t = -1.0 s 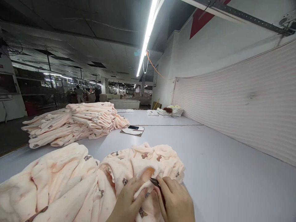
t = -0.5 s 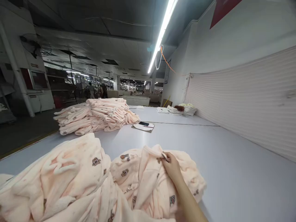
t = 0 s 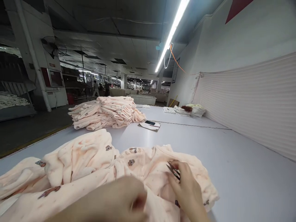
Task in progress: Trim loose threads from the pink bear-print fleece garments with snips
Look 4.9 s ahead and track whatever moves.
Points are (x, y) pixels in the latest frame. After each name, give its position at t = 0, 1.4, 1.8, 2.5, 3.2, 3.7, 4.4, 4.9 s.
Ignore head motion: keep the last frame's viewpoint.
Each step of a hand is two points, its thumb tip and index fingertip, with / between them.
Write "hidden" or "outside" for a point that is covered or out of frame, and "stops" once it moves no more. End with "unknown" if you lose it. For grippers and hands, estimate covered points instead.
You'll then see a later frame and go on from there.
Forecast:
black thread snips: (174, 171) (166, 160) (188, 203) (200, 193) (199, 205) (211, 221) (167, 217) outside
pink bear-print fleece garment: (153, 179) (149, 177) (161, 176) (165, 181) (163, 192) (157, 202) (130, 203) (125, 212)
left hand: (143, 186)/(141, 192) (138, 194)/(139, 195) (161, 186)/(165, 175) (172, 199)/(179, 200) (167, 210)/(165, 205) unknown
right hand: (171, 171)/(171, 166) (163, 159)/(165, 152) (176, 191)/(171, 196) (191, 185)/(189, 193) (186, 199)/(186, 199) (198, 202)/(196, 199) (157, 214)/(157, 217) outside/(150, 218)

